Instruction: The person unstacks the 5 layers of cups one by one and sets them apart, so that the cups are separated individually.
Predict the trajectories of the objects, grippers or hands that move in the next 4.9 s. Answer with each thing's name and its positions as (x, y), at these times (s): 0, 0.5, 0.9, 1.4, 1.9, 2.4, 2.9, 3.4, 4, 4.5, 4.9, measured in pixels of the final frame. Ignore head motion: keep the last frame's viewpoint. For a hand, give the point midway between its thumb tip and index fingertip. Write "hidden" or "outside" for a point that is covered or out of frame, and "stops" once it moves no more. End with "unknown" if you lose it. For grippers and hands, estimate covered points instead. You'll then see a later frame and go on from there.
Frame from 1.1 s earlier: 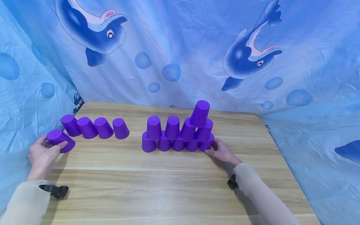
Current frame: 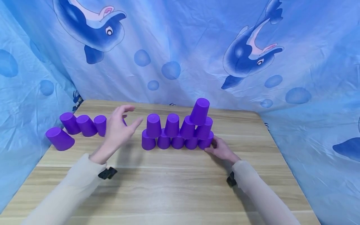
purple cup: (200, 111) (200, 111) (200, 111) (200, 110) (200, 111) (199, 109) (186, 102) (162, 101) (132, 106) (117, 123) (107, 136)
left hand: (134, 113) (168, 108) (184, 108) (199, 108) (199, 110) (198, 108) (185, 101) (161, 100) (131, 105) (113, 123) (103, 134)

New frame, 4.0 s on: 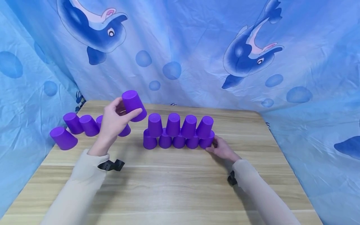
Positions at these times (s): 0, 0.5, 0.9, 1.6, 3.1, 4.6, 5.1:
purple cup: (134, 106) (119, 123) (109, 135) (87, 139) (81, 138) (81, 133) (81, 133)
purple cup: (155, 125) (155, 125) (155, 125) (155, 125) (155, 125) (156, 123) (142, 121)
left hand: (132, 104) (116, 122) (106, 133) (82, 139) (70, 134) (153, 122) (140, 119)

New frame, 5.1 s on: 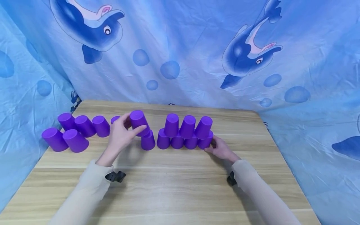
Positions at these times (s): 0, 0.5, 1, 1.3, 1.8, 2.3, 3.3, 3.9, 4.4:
purple cup: (139, 123) (121, 125) (106, 137) (96, 142) (88, 143) (94, 141) (98, 139) stops
left hand: (137, 120) (117, 123) (99, 135) (89, 140) (80, 141) (86, 139) (90, 126) (149, 124) (170, 122)

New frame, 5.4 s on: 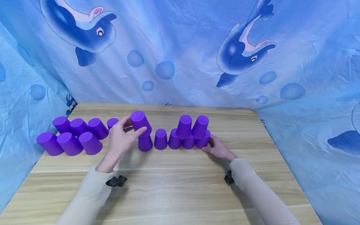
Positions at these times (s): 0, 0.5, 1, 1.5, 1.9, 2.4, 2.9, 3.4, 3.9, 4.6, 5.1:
purple cup: (141, 124) (126, 127) (117, 138) (112, 142) stops
purple cup: (184, 126) (184, 126) (184, 126) (184, 126) (184, 126) (184, 126) (184, 126) (184, 126) (184, 126) (175, 127) (151, 130)
left hand: (137, 123) (122, 126) (110, 135) (105, 140) (103, 141) (104, 135) (138, 122) (167, 127) (183, 124) (173, 124) (147, 128)

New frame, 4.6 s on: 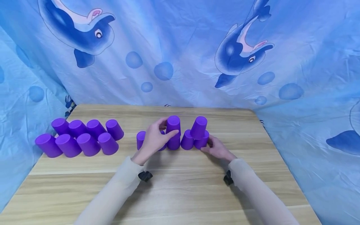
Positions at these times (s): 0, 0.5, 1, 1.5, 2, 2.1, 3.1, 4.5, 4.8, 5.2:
purple cup: (173, 128) (149, 131) (122, 139) (100, 148) (81, 155) (79, 156) (45, 163) (40, 162) stops
left hand: (171, 125) (145, 129) (116, 136) (95, 145) (75, 152) (73, 152) (37, 158) (137, 131) (172, 131) (186, 126)

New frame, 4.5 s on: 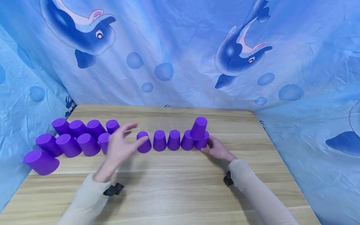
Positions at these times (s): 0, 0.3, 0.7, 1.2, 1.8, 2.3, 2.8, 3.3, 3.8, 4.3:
purple cup: (199, 128) (199, 128) (199, 128) (199, 126) (199, 127) (191, 128) (174, 133) (150, 137) (127, 141) (111, 145)
left hand: (137, 131) (172, 131) (186, 126) (197, 125) (197, 125) (189, 127) (171, 131) (146, 136) (120, 140) (104, 144)

